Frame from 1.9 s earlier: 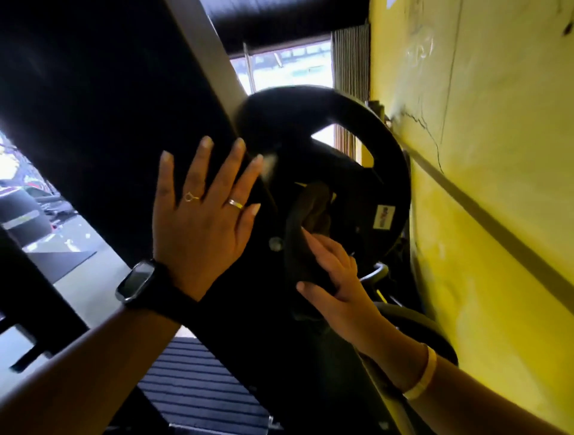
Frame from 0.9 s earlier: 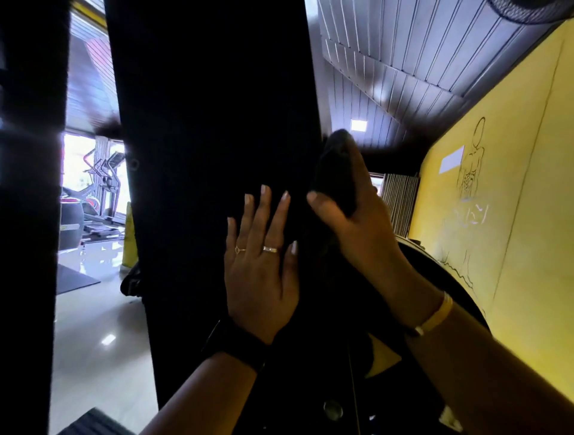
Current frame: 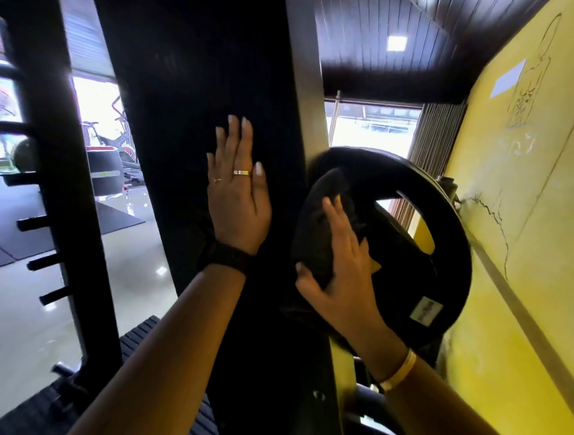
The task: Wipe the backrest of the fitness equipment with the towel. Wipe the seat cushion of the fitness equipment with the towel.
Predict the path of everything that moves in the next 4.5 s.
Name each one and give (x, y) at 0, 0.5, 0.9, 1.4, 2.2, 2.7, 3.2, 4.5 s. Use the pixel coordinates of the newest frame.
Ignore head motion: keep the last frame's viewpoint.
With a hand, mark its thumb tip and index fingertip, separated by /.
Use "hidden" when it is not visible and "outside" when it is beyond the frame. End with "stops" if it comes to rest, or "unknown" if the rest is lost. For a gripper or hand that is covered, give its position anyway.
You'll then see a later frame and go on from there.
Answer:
dark grey towel: (325, 242) (337, 315) (344, 400) outside outside outside hidden outside
left hand: (252, 159)/(237, 124) (282, 271)/(260, 234) (257, 357)/(244, 313) outside outside outside unknown
right hand: (294, 267)/(323, 198) (305, 350)/(339, 286) outside/(334, 352) outside outside outside outside outside

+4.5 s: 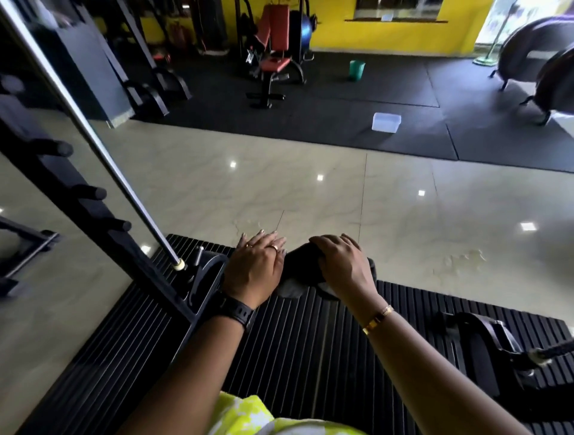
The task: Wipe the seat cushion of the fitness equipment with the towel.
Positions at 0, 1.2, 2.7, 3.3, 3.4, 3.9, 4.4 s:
dark grey towel: (309, 269) (385, 178) outside outside outside outside outside
left hand: (282, 248)/(285, 235) (380, 159)/(385, 158) outside outside outside outside outside
right hand: (321, 258)/(314, 238) (395, 184)/(395, 176) outside outside outside outside outside

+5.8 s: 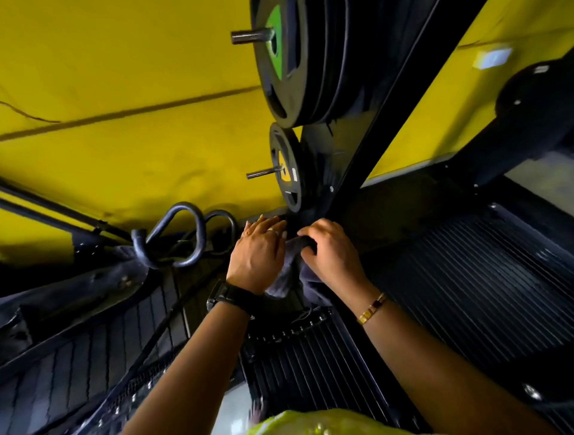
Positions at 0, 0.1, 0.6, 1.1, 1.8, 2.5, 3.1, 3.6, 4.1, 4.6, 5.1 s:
dark grey towel: (298, 271) (301, 250) (307, 169) (389, 44) outside outside outside outside outside outside hidden
left hand: (284, 234)/(284, 223) (288, 217)/(290, 208) (315, 113)/(322, 114) outside outside outside outside outside outside outside outside
right hand: (309, 246)/(301, 233) (314, 231)/(307, 219) (322, 143)/(324, 138) outside outside unknown

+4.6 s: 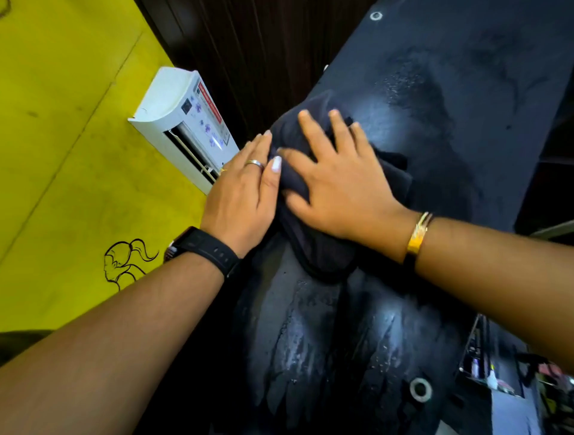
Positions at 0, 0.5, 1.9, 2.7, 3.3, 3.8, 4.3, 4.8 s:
dark grey towel: (332, 184) (390, 150) (382, 90) (464, 55) (449, 127) (538, 75) (460, 167) (487, 139)
left hand: (276, 157)/(264, 134) (310, 140)/(303, 106) (357, 152)/(318, 104) (356, 151)/(326, 103) (368, 157)/(345, 109) (361, 157)/(347, 113) (362, 162)/(350, 120) (318, 196)/(329, 164)
right hand: (289, 187)/(291, 148) (323, 155)/(331, 98) (344, 107)/(328, 81) (424, 37)/(426, 14) (398, 140)/(395, 105) (485, 62)/(503, 32) (399, 181)/(411, 128) (424, 137)/(439, 99)

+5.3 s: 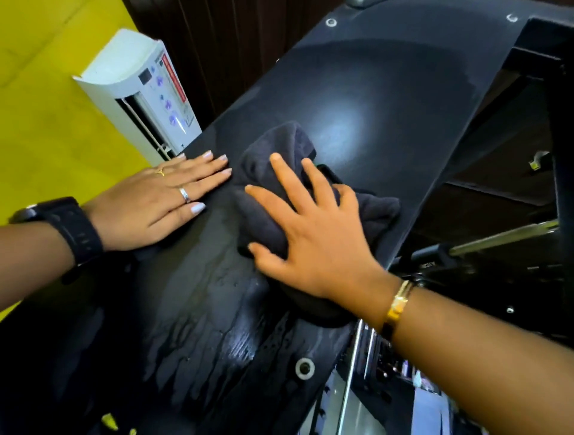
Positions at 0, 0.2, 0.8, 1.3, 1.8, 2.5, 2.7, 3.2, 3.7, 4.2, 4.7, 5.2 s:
dark grey towel: (305, 215) (348, 177) (323, 225) (303, 213) (388, 182) (283, 228) (246, 217) (201, 284) (222, 292) (333, 254) (327, 324) (345, 292)
left hand: (206, 200)/(231, 166) (205, 201)/(228, 168) (202, 211)/(222, 176) (203, 211)/(218, 175) (201, 215)/(223, 181) (167, 171)/(194, 151) (153, 151)/(178, 127) (181, 194)/(204, 168) (188, 204)/(212, 179) (212, 235)/(238, 199) (237, 273)/(267, 231) (237, 272)/(266, 232)
right hand: (255, 244)/(257, 187) (295, 195)/(301, 147) (276, 253)/(272, 202) (235, 241)/(259, 183) (323, 192)/(349, 151) (222, 248)/(234, 162) (161, 244)/(192, 174) (154, 329)/(135, 258) (138, 340)/(173, 251) (273, 261)/(288, 195) (257, 308)/(310, 249) (279, 283)/(314, 222)

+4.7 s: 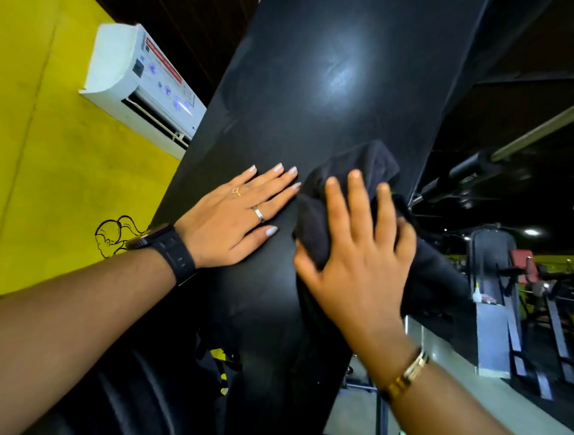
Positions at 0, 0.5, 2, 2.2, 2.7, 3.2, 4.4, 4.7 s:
dark grey towel: (368, 242) (379, 212) (360, 273) (337, 339) (354, 249) (279, 381) (367, 218) (341, 200)
left hand: (278, 220)/(294, 178) (278, 219)/(293, 179) (277, 218)/(292, 178) (277, 218)/(292, 181) (275, 222)/(288, 184) (234, 254)/(262, 213) (236, 252)/(257, 213) (236, 251)/(256, 212)
right hand: (303, 243)/(337, 181) (317, 218)/(335, 156) (296, 283)/(322, 217) (277, 371)/(286, 293) (291, 261)/(318, 197) (220, 411)/(236, 334) (305, 223)/(331, 165) (293, 218)/(282, 155)

